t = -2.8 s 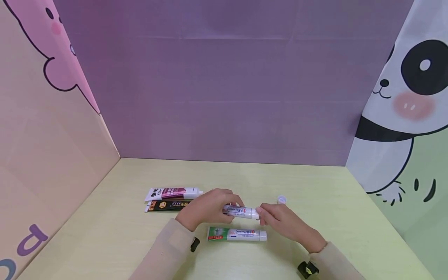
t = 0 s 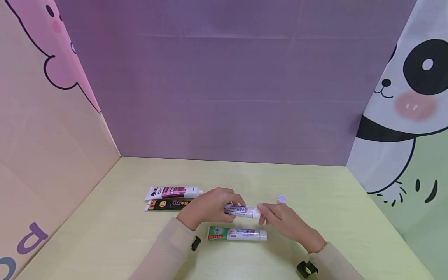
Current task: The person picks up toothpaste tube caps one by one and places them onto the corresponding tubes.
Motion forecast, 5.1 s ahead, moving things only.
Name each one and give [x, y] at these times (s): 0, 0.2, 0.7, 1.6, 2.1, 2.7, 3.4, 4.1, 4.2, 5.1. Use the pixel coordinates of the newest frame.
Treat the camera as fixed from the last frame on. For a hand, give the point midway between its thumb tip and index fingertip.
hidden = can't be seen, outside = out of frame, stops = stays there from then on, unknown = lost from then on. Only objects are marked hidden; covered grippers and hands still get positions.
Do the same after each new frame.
white toothpaste cap: [257, 213] [257, 212] [257, 212] [257, 212] [258, 211] [259, 212] [265, 212] [267, 214] [266, 214] [263, 219]
left hand: [232, 210] [232, 210] [231, 210] [233, 210] [234, 211] [235, 211] [226, 211] [221, 211] [220, 211] [220, 217]

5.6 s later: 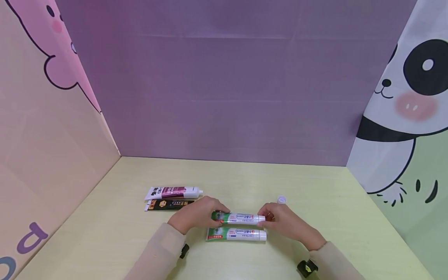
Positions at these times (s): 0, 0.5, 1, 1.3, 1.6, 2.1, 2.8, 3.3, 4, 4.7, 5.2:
black and gold toothpaste tube: [171, 205] [171, 205] [171, 205] [171, 205] [171, 205] [171, 205] [171, 205] [178, 204] [177, 205] [179, 207] [182, 205]
left hand: [220, 217] [219, 218] [218, 219] [218, 218] [216, 215] [209, 209] [191, 203] [182, 204] [178, 206] [183, 207] [187, 205]
right hand: [252, 219] [251, 220] [251, 220] [252, 220] [254, 220] [257, 216] [266, 210] [272, 208] [274, 211] stops

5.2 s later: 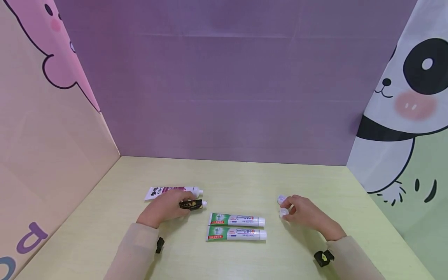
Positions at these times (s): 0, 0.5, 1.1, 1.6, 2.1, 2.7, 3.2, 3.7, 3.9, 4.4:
black and gold toothpaste tube: [182, 205] [187, 204] [195, 202] [205, 204] [211, 204] [217, 205] [222, 207] stops
white toothpaste cap: [283, 212] [283, 211] [278, 211] [271, 211] [265, 210] [258, 211] [253, 212] stops
left hand: [187, 205] [194, 203] [202, 203] [211, 204] [216, 206] [223, 207] [227, 209] stops
right hand: [274, 212] [274, 211] [270, 211] [263, 211] [256, 209] [250, 211] [247, 212] stops

